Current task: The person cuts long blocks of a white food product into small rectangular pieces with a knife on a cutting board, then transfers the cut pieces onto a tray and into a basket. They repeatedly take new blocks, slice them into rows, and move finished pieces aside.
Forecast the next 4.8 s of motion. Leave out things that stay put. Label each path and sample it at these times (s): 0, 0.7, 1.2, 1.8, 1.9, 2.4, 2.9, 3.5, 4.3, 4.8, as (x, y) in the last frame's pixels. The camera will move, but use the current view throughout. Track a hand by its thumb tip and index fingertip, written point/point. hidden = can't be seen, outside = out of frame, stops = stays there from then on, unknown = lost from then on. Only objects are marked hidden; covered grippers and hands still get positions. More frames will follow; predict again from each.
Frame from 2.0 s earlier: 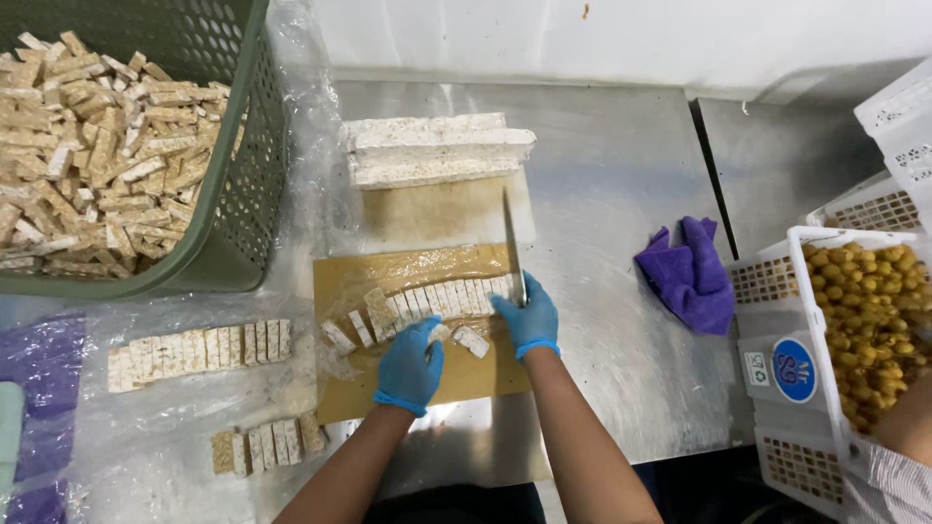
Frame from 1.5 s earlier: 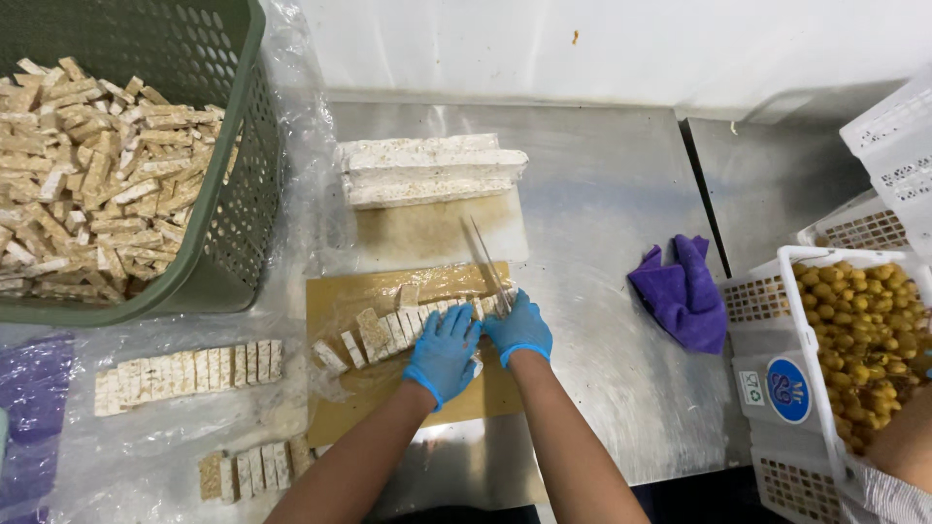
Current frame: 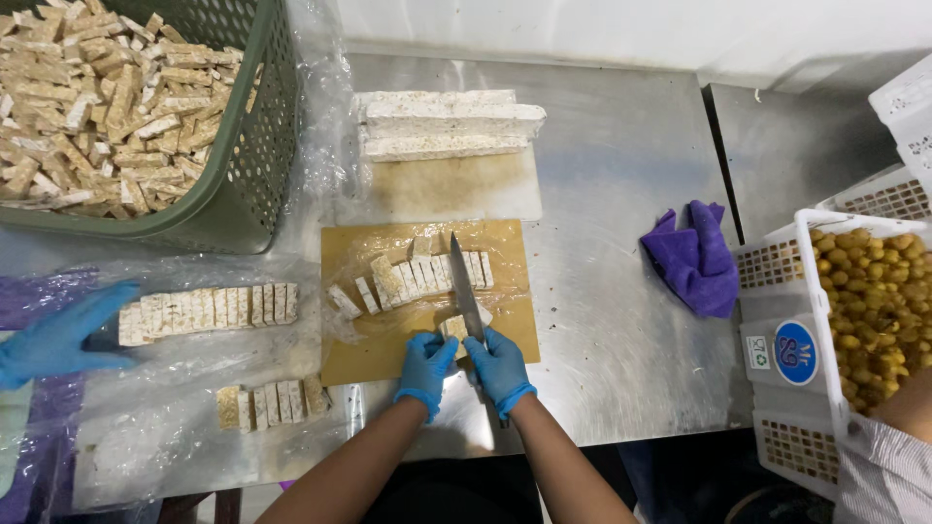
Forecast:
kitchen knife: (467, 298) (471, 297) (482, 317) (472, 354) (473, 357) (469, 355) (473, 359) (470, 363) (505, 336) (518, 393)
small stack of tempeh slices: (457, 329) (453, 338) (456, 339) (448, 336) (449, 336) (450, 340) (447, 341) (440, 341) (456, 339) (478, 317)
small stack of tempeh slices: (484, 269) (484, 269) (484, 269) (484, 269) (484, 269) (484, 269) (484, 269) (484, 269) (484, 269) (480, 293)
left hand: (457, 338)/(446, 337) (455, 343)/(455, 353) (453, 332)/(446, 339) (458, 339)/(449, 352) (457, 341)/(449, 354) (456, 342)/(451, 353) (458, 340)/(457, 350) (457, 344)/(456, 351) (461, 331)/(449, 340) (461, 305)/(465, 307)
right hand: (466, 341)/(464, 335) (475, 349)/(474, 329) (491, 360)/(495, 351) (498, 408)/(503, 401) (500, 412)/(504, 403) (495, 399)/(497, 392) (499, 407)/(506, 403) (500, 407)/(504, 399) (520, 381)/(520, 368) (531, 442)/(534, 425)

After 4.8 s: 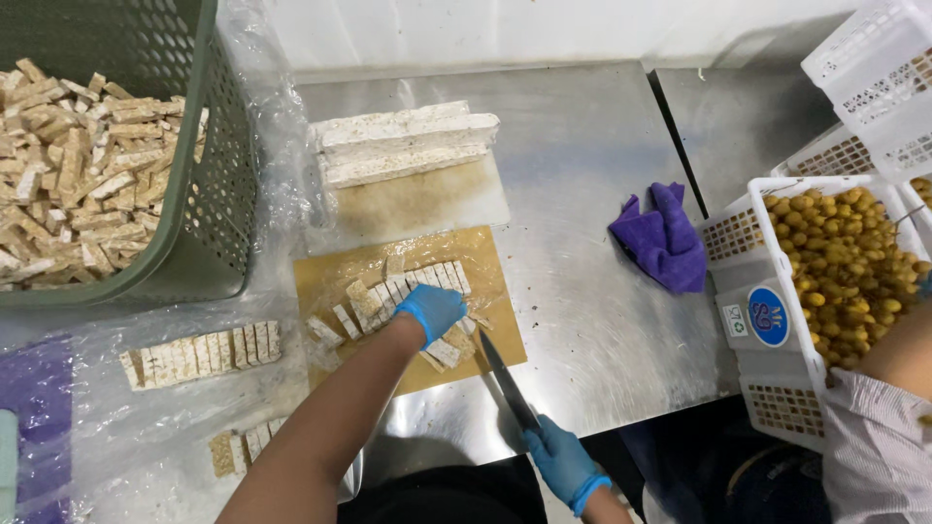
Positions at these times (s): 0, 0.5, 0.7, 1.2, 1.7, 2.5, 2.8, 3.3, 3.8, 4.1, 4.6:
kitchen knife: (511, 390) (465, 382) (480, 357) (458, 379) (457, 377) (461, 373) (447, 356) (458, 378) (486, 342) (491, 373) (513, 372)
small stack of tempeh slices: (460, 298) (414, 302) (415, 350) (425, 345) (423, 345) (423, 344) (425, 346) (422, 343) (444, 325) stops
small stack of tempeh slices: hidden (457, 276) (457, 276) (457, 276) (457, 276) (457, 276) (457, 276) (457, 276) (457, 276) (455, 266) (443, 263)
left hand: (444, 312)/(449, 314) (416, 318)/(407, 310) (428, 353)/(420, 362) (436, 353)/(427, 365) (438, 351)/(425, 361) (437, 357)/(428, 364) (436, 357)/(428, 366) (431, 350)/(432, 362) (448, 328)/(441, 332) (444, 282)/(468, 254) (449, 278)/(440, 234)
right hand: (529, 436)/(531, 419) (485, 407)/(489, 403) (500, 390)/(507, 388) (490, 420)/(486, 401) (486, 424)/(486, 401) (484, 424)/(496, 403) (480, 402)/(481, 389) (486, 427)/(491, 405) (506, 384)/(511, 367) (516, 416)/(522, 404) (529, 414)/(535, 408)

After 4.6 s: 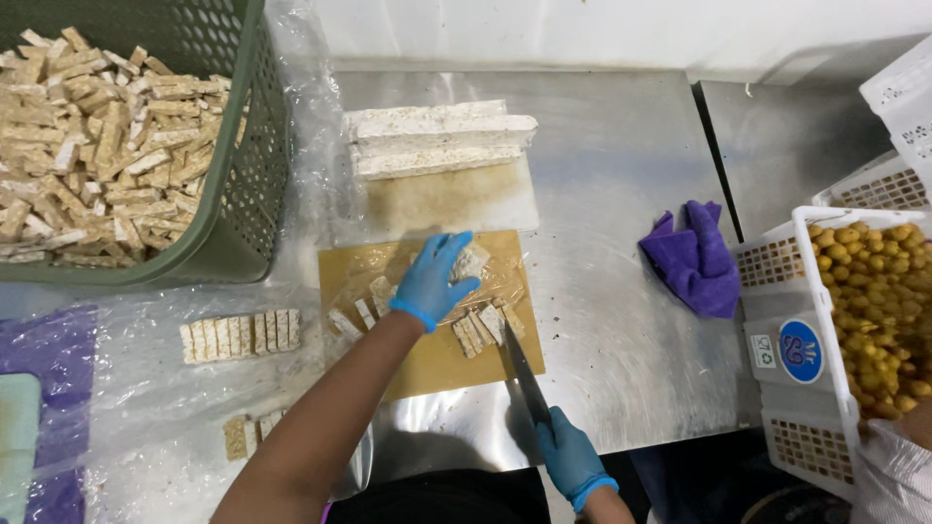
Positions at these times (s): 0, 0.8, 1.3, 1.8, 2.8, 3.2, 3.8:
kitchen knife: (527, 381) (455, 328) (448, 324) (462, 379) (452, 379) (454, 363) (456, 376)
small stack of tempeh slices: (469, 266) (440, 362) (435, 358) (433, 358) (433, 361) (434, 353) (438, 349)
left hand: (474, 283)/(468, 237) (453, 384)/(426, 332) (443, 380)/(424, 326) (439, 362)/(418, 370) (433, 362)/(417, 374) (429, 362)/(422, 370) (438, 360)/(425, 363)
right hand: (541, 426)/(546, 420) (451, 375)/(459, 371) (442, 369)/(452, 368) (502, 428)/(500, 407) (483, 417)/(477, 398) (498, 421)/(493, 399) (497, 419)/(494, 402)

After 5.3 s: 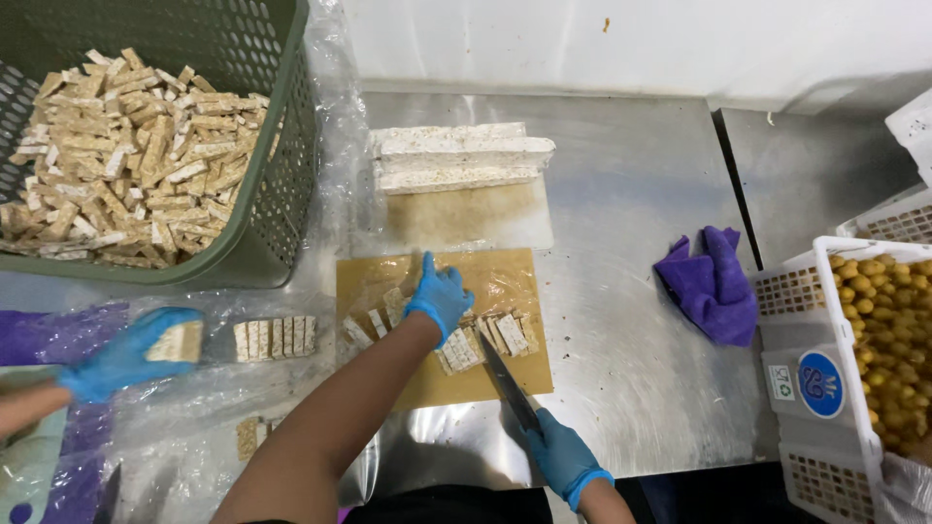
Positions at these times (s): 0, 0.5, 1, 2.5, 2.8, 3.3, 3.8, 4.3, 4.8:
kitchen knife: (510, 389) (535, 384) (480, 399) (455, 399) (462, 389) (465, 394) (456, 390) (455, 386) (446, 377)
small stack of tempeh slices: (453, 295) (430, 319) (422, 379) (420, 367) (424, 368) stops
left hand: (451, 307)/(468, 293) (454, 329)/(458, 292) (443, 408)/(418, 355) (427, 368)/(417, 383) (425, 368)/(419, 380) stops
right hand: (528, 431)/(535, 423) (545, 434)/(551, 432) (505, 446)/(511, 427) (493, 449)/(492, 429) (497, 439)/(497, 425) (495, 437)/(498, 421) (495, 447)/(495, 425) (485, 430)/(494, 419) (465, 416)/(480, 410)

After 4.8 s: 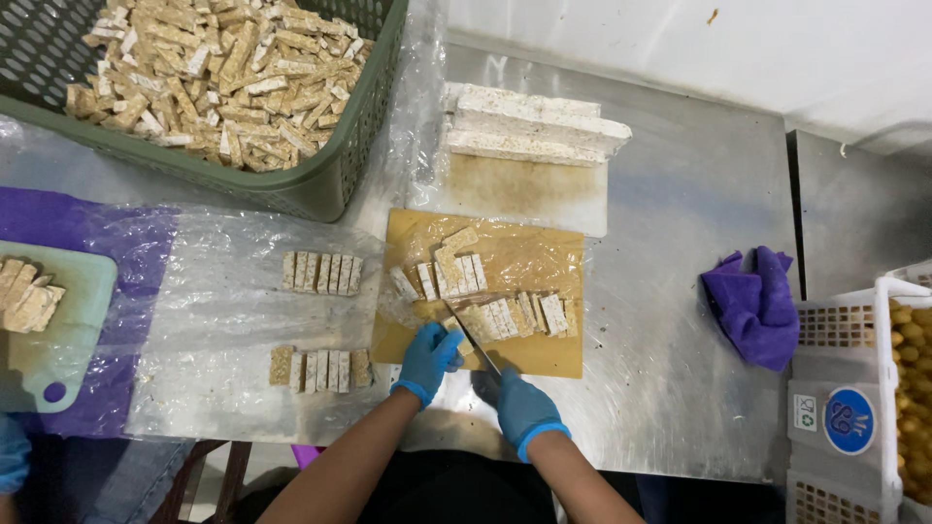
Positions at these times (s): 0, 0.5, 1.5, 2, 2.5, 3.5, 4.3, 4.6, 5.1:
kitchen knife: (475, 346) (478, 362) (509, 337) (519, 354) (600, 284) (589, 247) (483, 358) (479, 348) (482, 346)
small stack of tempeh slices: (462, 332) (461, 330) (480, 312) (488, 310) stops
small stack of tempeh slices: (447, 269) (447, 269) (447, 269) (446, 270) (459, 269) (452, 314) (453, 335) stops
left hand: (457, 334)/(449, 343) (455, 331)/(452, 342) (481, 314)/(464, 319) (476, 282)/(501, 265) (458, 292)/(472, 271) (460, 351)/(464, 317) (458, 342)/(441, 349) (457, 337)/(442, 342) (473, 353)/(437, 313)
right hand: (489, 387)/(502, 384) (509, 412)/(511, 399) (530, 381)/(538, 375) (537, 400)/(542, 395) (595, 317)/(607, 308) (569, 289)/(584, 286) (507, 396)/(504, 380) (492, 391)/(497, 379) (486, 382)/(494, 374)

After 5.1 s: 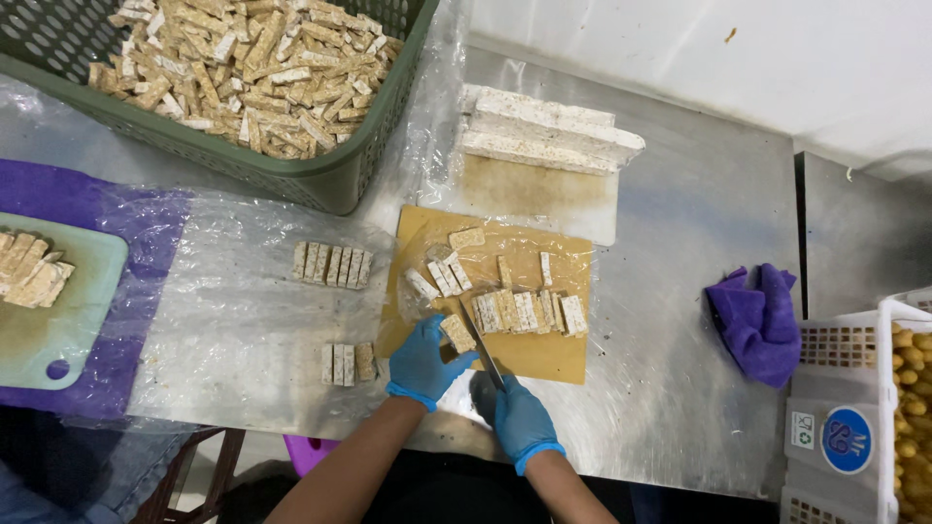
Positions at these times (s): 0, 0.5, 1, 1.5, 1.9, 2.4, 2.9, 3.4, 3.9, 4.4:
kitchen knife: (484, 349) (483, 354) (481, 359) (481, 355) (467, 347) (476, 358) (476, 356) (473, 349) (481, 340) (537, 355)
small stack of tempeh slices: (457, 333) (452, 330) (448, 333) (451, 337) (454, 338) (461, 324) (462, 324) (463, 325) (474, 320) (482, 311)
left hand: (475, 355)/(441, 314) (458, 335)/(440, 350) (455, 334)/(444, 349) (449, 334)/(450, 347) (450, 336)/(449, 347) (450, 332)/(451, 342) (452, 332)/(451, 341) (452, 334)/(449, 343) (467, 322)/(457, 330) (474, 250)/(466, 244)
right hand: (486, 385)/(495, 378) (497, 399)/(510, 395) (516, 408)/(517, 397) (520, 398)/(520, 392) (493, 385)/(501, 381) (507, 406)/(512, 394) (504, 403)/(513, 394) (506, 387)/(507, 382) (499, 378)/(509, 370) (544, 400)/(552, 391)

